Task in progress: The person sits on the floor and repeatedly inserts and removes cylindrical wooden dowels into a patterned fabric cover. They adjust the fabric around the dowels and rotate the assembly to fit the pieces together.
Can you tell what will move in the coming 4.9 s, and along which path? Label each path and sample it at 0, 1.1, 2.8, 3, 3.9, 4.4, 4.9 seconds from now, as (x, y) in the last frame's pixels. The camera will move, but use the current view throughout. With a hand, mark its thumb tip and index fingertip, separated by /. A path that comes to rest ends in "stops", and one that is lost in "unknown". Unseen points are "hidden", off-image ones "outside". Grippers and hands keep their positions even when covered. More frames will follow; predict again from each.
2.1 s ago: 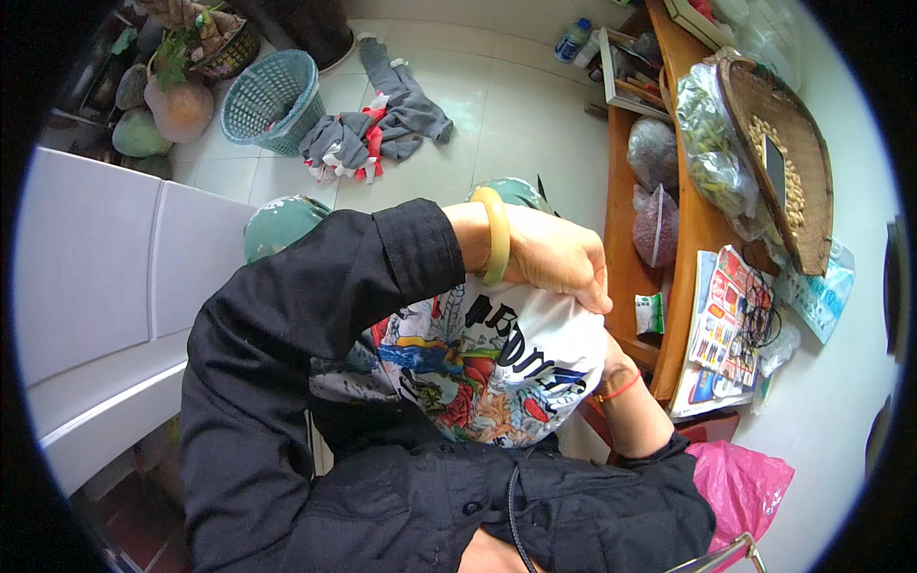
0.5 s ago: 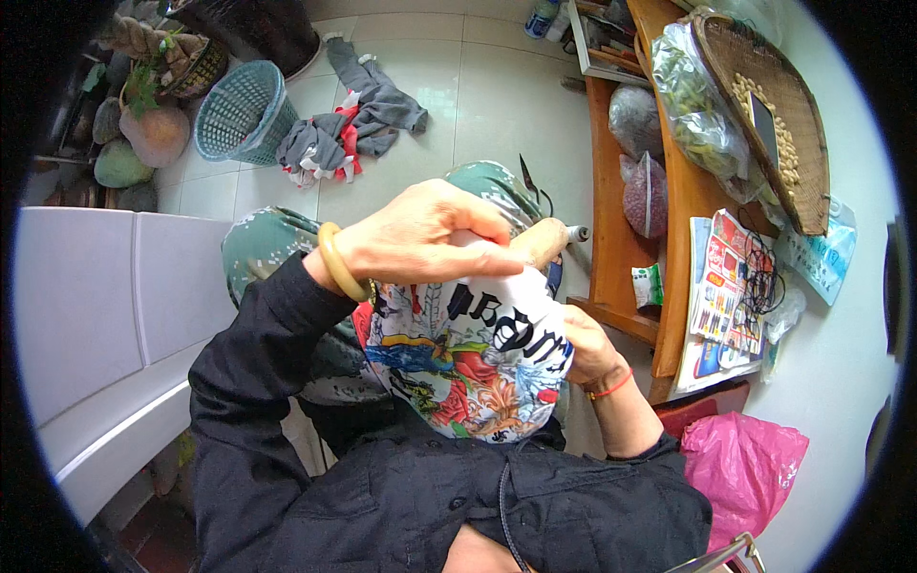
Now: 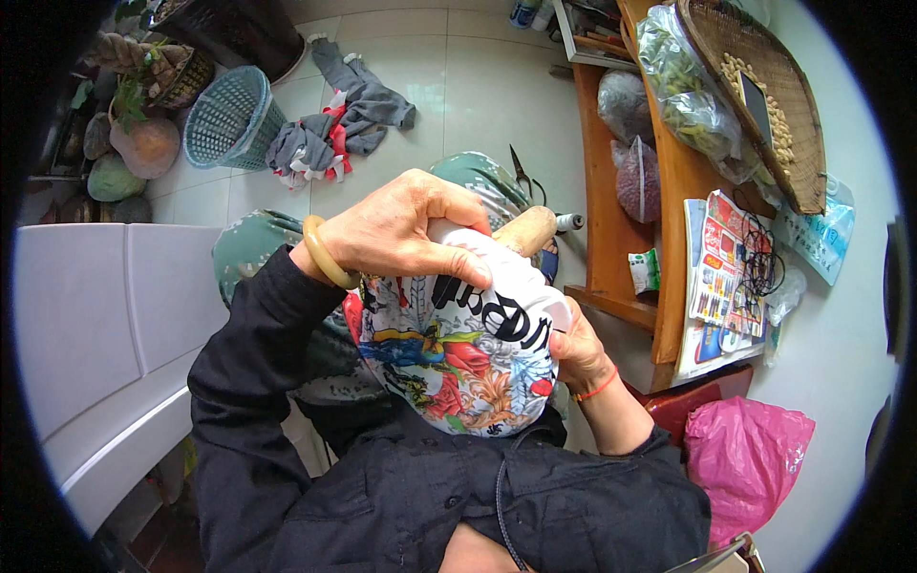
patterned fabric stool cover: (458, 337) (445, 328) (328, 238) (338, 247) (325, 322) (329, 279) (412, 362)
round stool with wooden legs: (470, 324) (456, 322) (412, 274) (413, 279) (396, 318) (398, 304) (394, 307)
left hand: (480, 295)/(472, 255) (381, 149)/(394, 218) (240, 192)/(309, 180) (323, 220)/(357, 200) (356, 266)/(363, 214) (276, 187)/(287, 180) (370, 384)/(377, 345)
right hand: (549, 340)/(507, 308) (517, 331)/(464, 306) (483, 250)/(473, 232) (505, 233)/(498, 210) (453, 258)/(450, 244) (457, 249)/(449, 243) (463, 255)/(446, 246)

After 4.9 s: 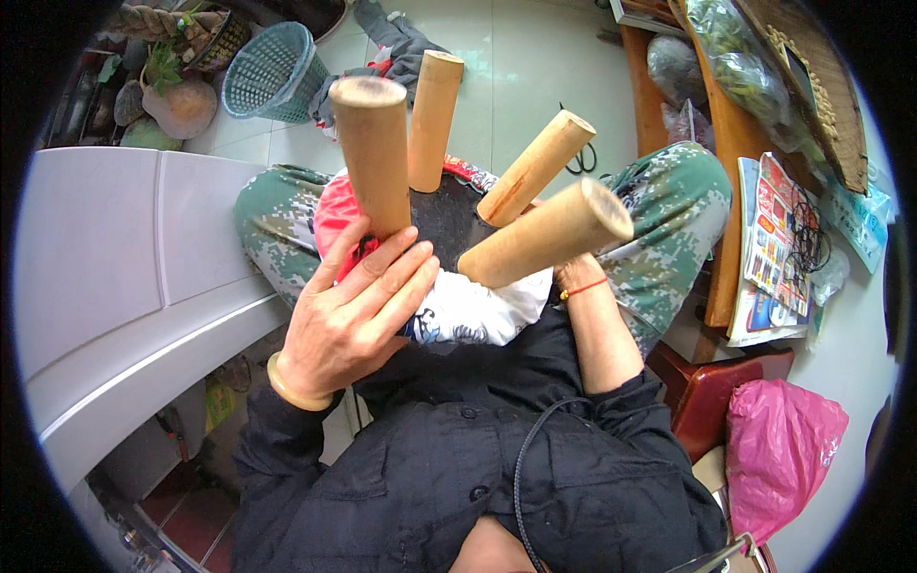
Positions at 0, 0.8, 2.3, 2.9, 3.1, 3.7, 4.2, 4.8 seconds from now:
patterned fabric stool cover: (458, 301) (486, 249) (499, 178) (490, 153) (494, 159) (488, 152) (490, 155) (485, 165)
round stool with wooden legs: (444, 236) (490, 231) (490, 150) (481, 137) (484, 140) (483, 114) stops
left hand: (413, 316)/(425, 270) (482, 204)/(480, 189) (461, 172)/(417, 101) (414, 157)/(422, 154) (421, 161)/(426, 160) (490, 132)/(480, 101) (463, 121)/(439, 115) (497, 105)/(495, 100)
right hand: (515, 198)/(498, 189) (519, 192)/(537, 153) (533, 96)/(541, 118) (555, 131)/(543, 160) (556, 139)/(545, 164) (492, 142)/(499, 111) (511, 142)/(542, 116) (507, 104)/(516, 110)

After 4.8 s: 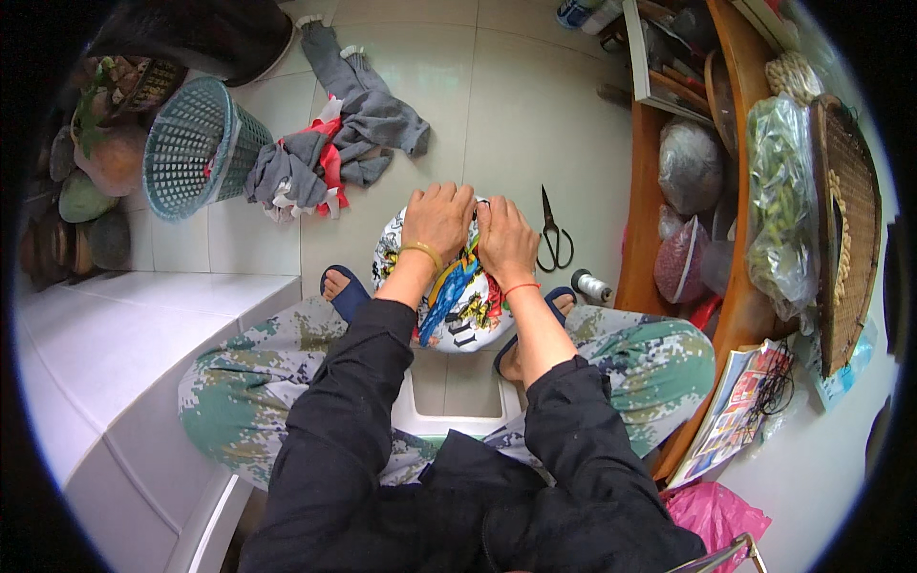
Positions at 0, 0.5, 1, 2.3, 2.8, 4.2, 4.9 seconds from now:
patterned fabric stool cover: (450, 284) (454, 266) (384, 308) (490, 509) (483, 512) (432, 506) (461, 512)
round stool with wooden legs: (450, 284) (452, 281) (390, 365) outside outside (485, 562) (498, 564)
left hand: (470, 204)/(468, 194) (368, 248)/(376, 256) (316, 234)/(345, 226) (448, 425)/(437, 435) (489, 403)/(460, 418) (477, 424)/(456, 430) (461, 415)/(454, 420)
right hand: (482, 206)/(493, 209) (521, 223)/(510, 232) (442, 404)/(437, 359) (548, 508)/(500, 494) (491, 538)/(474, 535) (472, 519)/(483, 511) (482, 540)/(468, 539)

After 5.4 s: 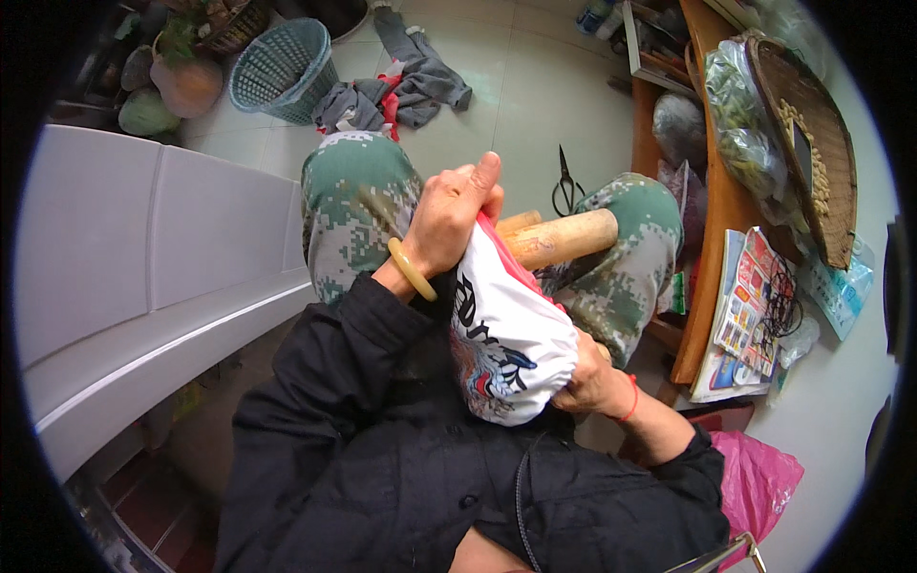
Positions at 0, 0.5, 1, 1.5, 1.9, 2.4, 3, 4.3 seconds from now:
patterned fabric stool cover: (506, 329) (499, 355) (505, 300) (472, 296) (483, 289) (482, 292) (481, 289) (413, 288)
round stool with wooden legs: (527, 272) (524, 276) (513, 282) (481, 285) (487, 281) (490, 280) (489, 281) (457, 229)
left hand: (485, 155)/(477, 217) (511, 270)/(510, 271) (547, 148)/(516, 192) (442, 131)/(443, 171) (437, 143)/(441, 181) (431, 146)/(438, 186) (426, 143)/(434, 189) (245, 233)/(325, 220)
right hand: (528, 381)/(501, 354) (504, 369)/(490, 355) (532, 291)/(500, 268) (491, 317)/(483, 290) (520, 286)/(502, 269) (522, 286)/(500, 276) (519, 316)/(492, 285) (523, 308)/(518, 294)

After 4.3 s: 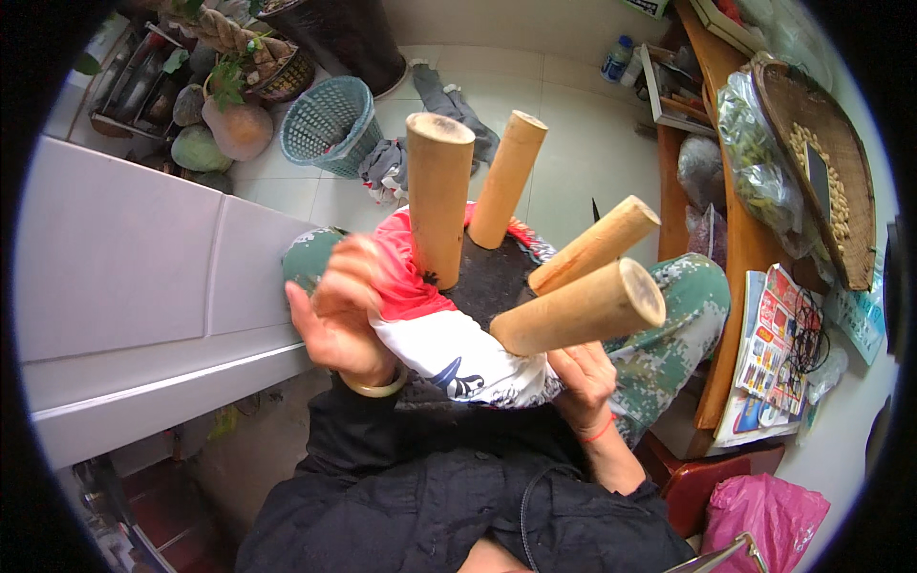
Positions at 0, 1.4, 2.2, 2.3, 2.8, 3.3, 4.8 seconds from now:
patterned fabric stool cover: (444, 337) (433, 234) (443, 278) (431, 267) (447, 267) (456, 272) (505, 339)
round stool with wooden legs: (484, 286) (509, 250) (496, 247) (476, 232) (471, 221) (478, 229) (505, 339)
left hand: (300, 280)/(369, 275) (436, 279)/(438, 262) (431, 244)/(435, 232) (420, 234)/(421, 220) (425, 228)/(426, 211) (425, 237)/(436, 229) (498, 260)/(508, 236)
right hand: (548, 358)/(542, 345) (585, 247)/(588, 225) (596, 234)/(592, 213) (625, 270)/(626, 239) (503, 313)/(491, 282) (500, 301)/(485, 277) (549, 277)/(559, 248)

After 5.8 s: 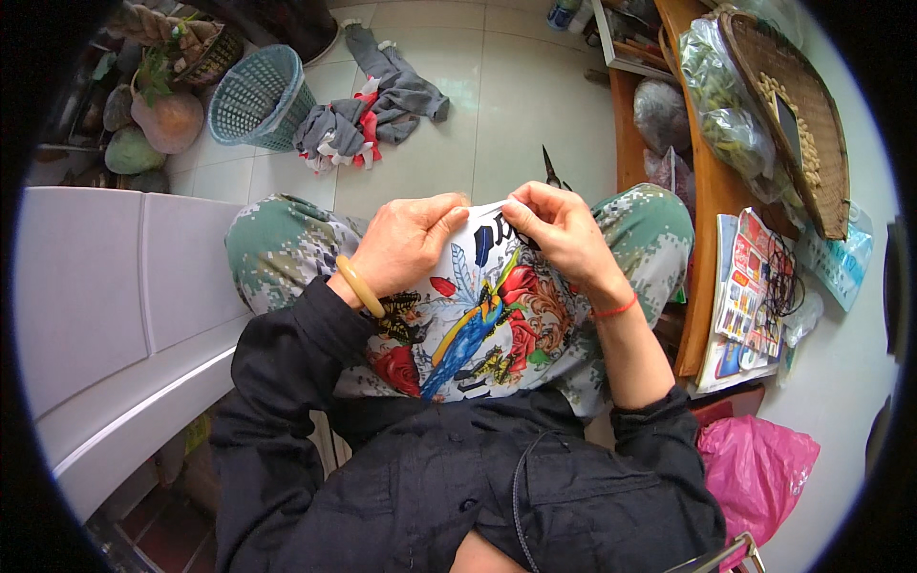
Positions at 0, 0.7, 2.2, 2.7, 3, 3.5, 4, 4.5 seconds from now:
patterned fabric stool cover: (470, 308) (474, 286) (473, 146) (471, 144) (472, 145) (472, 135) stops
round stool with wooden legs: (470, 308) (474, 286) (473, 146) stops
left hand: (462, 216)/(462, 218) (378, 230)/(398, 236) (396, 144)/(416, 141) (399, 141)/(413, 138) (396, 146)/(403, 145) (479, 168)/(459, 123) (514, 168)/(512, 126) (545, 138)/(550, 118)
right hand: (502, 206)/(503, 219) (541, 205)/(522, 234) (544, 129)/(535, 140) (538, 141)/(517, 149) (545, 144)/(521, 157) (530, 139)/(535, 127) (534, 140)/(534, 128) (545, 142)/(544, 135)

